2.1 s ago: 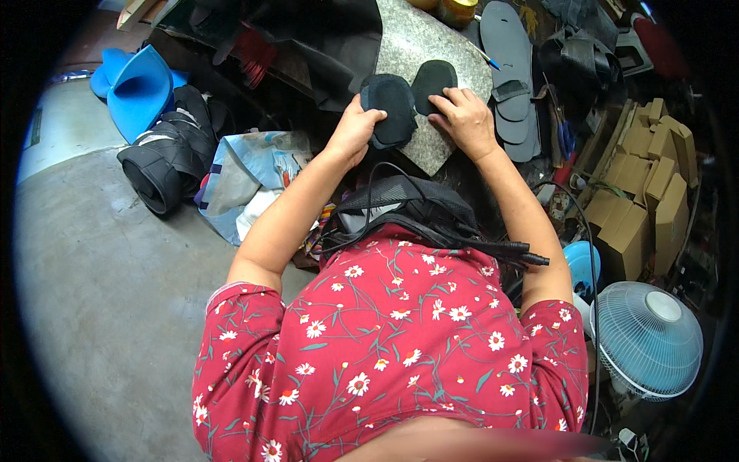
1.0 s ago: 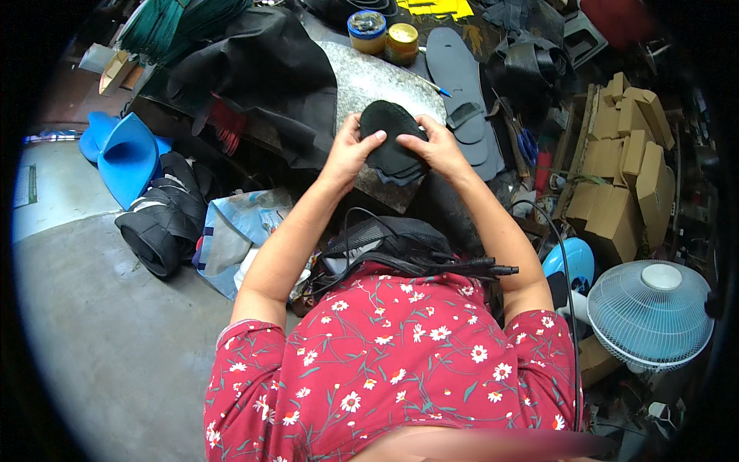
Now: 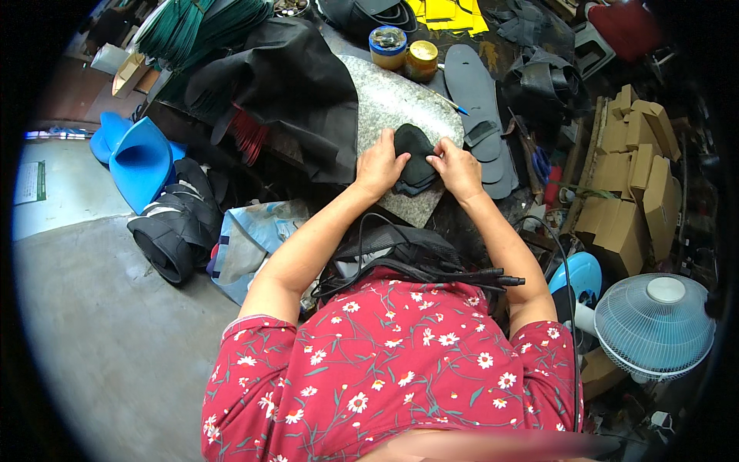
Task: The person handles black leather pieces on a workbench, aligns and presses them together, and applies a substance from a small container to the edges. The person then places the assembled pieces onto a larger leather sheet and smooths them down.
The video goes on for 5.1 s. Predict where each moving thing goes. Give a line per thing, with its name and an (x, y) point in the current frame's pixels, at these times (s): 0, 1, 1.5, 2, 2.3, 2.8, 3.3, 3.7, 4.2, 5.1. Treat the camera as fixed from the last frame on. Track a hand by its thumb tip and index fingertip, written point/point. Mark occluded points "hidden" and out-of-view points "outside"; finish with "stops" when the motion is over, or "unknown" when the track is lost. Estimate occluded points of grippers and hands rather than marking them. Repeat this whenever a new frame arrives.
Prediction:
stack of black leather pieces: (413, 161) (423, 174) (417, 175) (417, 176) (414, 176) (423, 180) (419, 172) stops
black oval leather piece: (412, 152) (427, 171) (422, 174) (424, 174) (419, 172) (428, 178) (421, 167) stops
small jar with gold lid: (421, 60) (421, 60) (421, 60) (421, 60) (421, 60) (421, 60) (421, 60) (433, 78) (466, 110) (429, 59)
blue jar lid: (388, 40) (388, 40) (388, 40) (388, 40) (388, 40) (388, 40) (388, 40) (388, 40) (388, 40) (403, 48)
left hand: (406, 156)/(390, 136) (423, 163)/(422, 148) (424, 161)/(422, 142) (428, 163)/(427, 143) (429, 161)/(424, 145) (432, 159)/(429, 146) (406, 88)/(399, 75) (427, 81)/(444, 53) (455, 124)/(472, 89) (415, 69)/(402, 31)
right hand: (429, 159)/(439, 153) (470, 156)/(466, 144) (503, 372)/(500, 367) (558, 408)/(568, 402) (556, 395)/(556, 396) (488, 358)/(488, 359) (547, 239)/(541, 234) (481, 128)/(472, 114) (450, 131)/(471, 86) (457, 128)/(461, 97)

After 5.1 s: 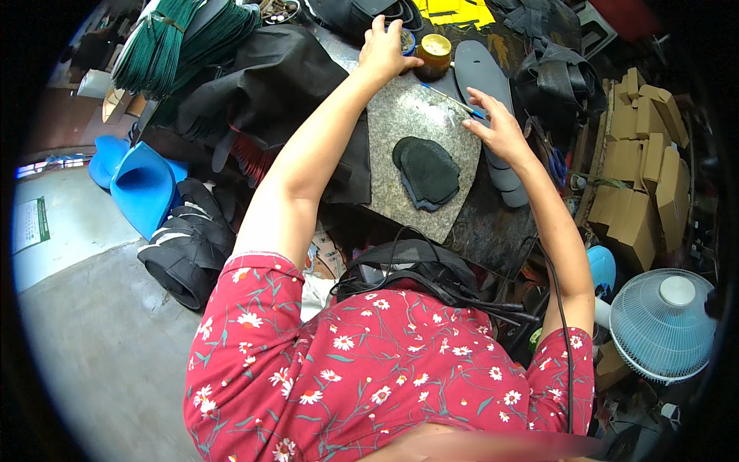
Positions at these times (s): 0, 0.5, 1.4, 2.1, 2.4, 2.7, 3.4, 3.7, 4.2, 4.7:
black oval leather piece: (428, 169) (428, 169) (428, 169) (428, 169) (428, 169) (428, 169) (428, 166) (436, 155) (421, 163) (419, 163)
plastic jar of yellow glue: (402, 51) (470, 107) (463, 119) (459, 131) stops
blue jar lid: (403, 42) (471, 97) (458, 76) (464, 83) (475, 99) (472, 98) (461, 85) stops
left hand: (418, 60)/(401, 21) (479, 116)/(488, 75) (470, 65)/(436, 71) (477, 77)/(435, 64) (486, 90)/(461, 65) (466, 86)/(459, 61) (421, 144)/(398, 125) (429, 133)/(407, 113) (410, 142)/(402, 122) (411, 145)/(400, 127)
right hand: (465, 124)/(469, 90) (450, 133)/(457, 80) (446, 131)/(469, 96) (492, 99)/(471, 90) (498, 118)/(481, 110) (527, 117)/(516, 112) (592, 209)/(599, 196) (563, 198)/(565, 182) (439, 163)/(427, 134) (443, 156)/(433, 137)

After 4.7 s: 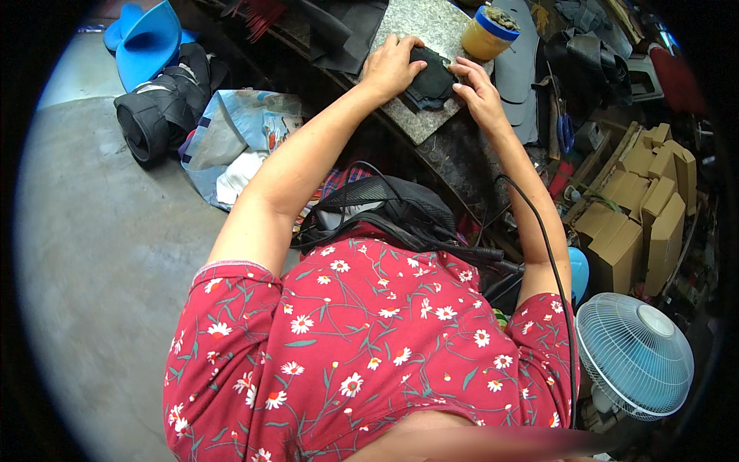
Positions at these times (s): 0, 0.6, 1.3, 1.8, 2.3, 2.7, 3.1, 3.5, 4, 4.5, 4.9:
stack of black leather pieces: (428, 81) (428, 81) (428, 81) (427, 81) (429, 81) (428, 81) (428, 78) (422, 99) (432, 85) (423, 99) (427, 96)
black oval leather piece: (431, 74) (430, 73) (429, 72) (428, 72) (430, 72) (429, 71) (427, 69) (450, 75) (479, 149) stops
left hand: (425, 65)/(420, 45) (425, 64)/(419, 44) (424, 63)/(418, 43) (424, 63)/(418, 42) (424, 65)/(418, 46) (422, 66)/(418, 45) (424, 65)/(417, 45) (443, 70)/(435, 55) (430, 68)/(428, 48) (433, 80)/(426, 60) (441, 77)/(440, 56)
right hand: (455, 85)/(450, 65) (452, 82)/(448, 61) (428, 115)/(419, 96) (454, 99)/(445, 81) (444, 111)/(437, 98) (452, 95)/(446, 81) (443, 116)/(432, 90) (563, 98)/(566, 72) (475, 96)/(470, 72) (458, 92)/(468, 49) (462, 96)/(470, 56)

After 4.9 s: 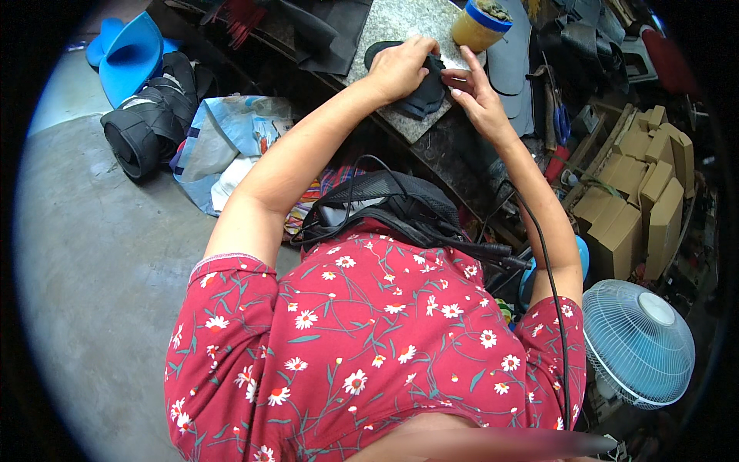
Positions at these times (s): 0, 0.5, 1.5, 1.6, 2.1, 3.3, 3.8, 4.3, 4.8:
left hand: (434, 71)/(431, 49) (420, 68)/(415, 50) (416, 65)/(416, 48) (416, 65)/(415, 48) (423, 66)/(424, 51) stops
right hand: (456, 89)/(463, 48) (437, 92)/(432, 64) (523, 100)/(500, 89) (545, 108)/(524, 96) (552, 167)/(553, 148) (512, 219)/(509, 196) (430, 91)/(439, 64) (440, 101)/(438, 75) (439, 124)/(434, 103)

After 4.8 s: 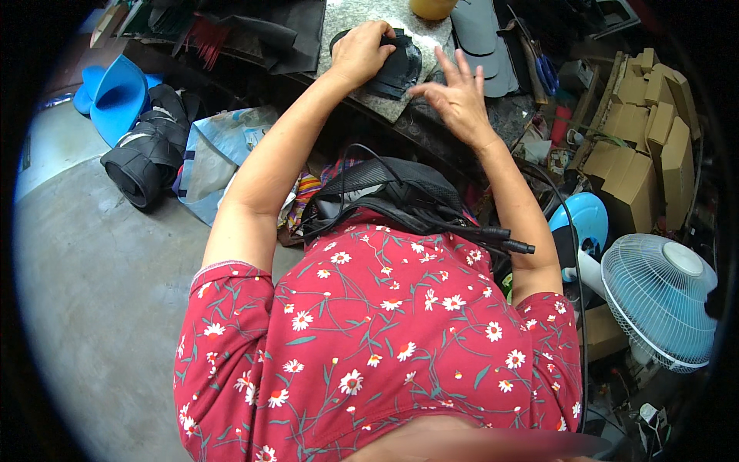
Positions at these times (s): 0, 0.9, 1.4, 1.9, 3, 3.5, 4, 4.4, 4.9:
stack of black leather pieces: (393, 67) (395, 67) (375, 53) (393, 60) (398, 71) stops
black oval leather piece: hidden hidden (462, 114) (433, 97) stops
left hand: (394, 46)/(389, 32) (394, 46)/(388, 33) (460, 97)/(467, 81) (390, 69)/(382, 48) (404, 60)/(403, 34) stops
right hand: (418, 99)/(409, 79) (448, 60)/(434, 44) (530, 89)/(526, 72) (440, 66)/(438, 42) (411, 78)/(421, 47) (415, 79)/(417, 46) (416, 108)/(412, 77) (425, 92)/(418, 81) (426, 100)/(423, 80)

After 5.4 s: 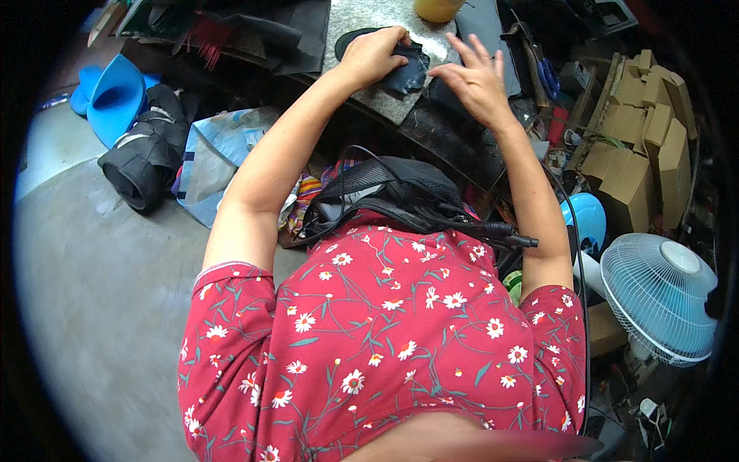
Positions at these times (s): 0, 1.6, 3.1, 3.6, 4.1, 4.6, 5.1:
stack of black leather pieces: (402, 69) (377, 57) (385, 56) (382, 35) (382, 35) (382, 35) (381, 50)
dark blue-black leather piece: hidden hidden (439, 95) (437, 91) (420, 86) stops
left hand: (407, 60)/(405, 42) (376, 51)/(386, 32) (373, 48)/(365, 33) (423, 74)/(426, 50) outside outside (377, 50)/(366, 26)
right hand: (443, 74)/(437, 64) (396, 75)/(407, 35) (455, 66)/(455, 55) (505, 66)/(510, 45) (483, 19)/(471, 1) (481, 14)/(463, 3) (436, 92)/(421, 64)

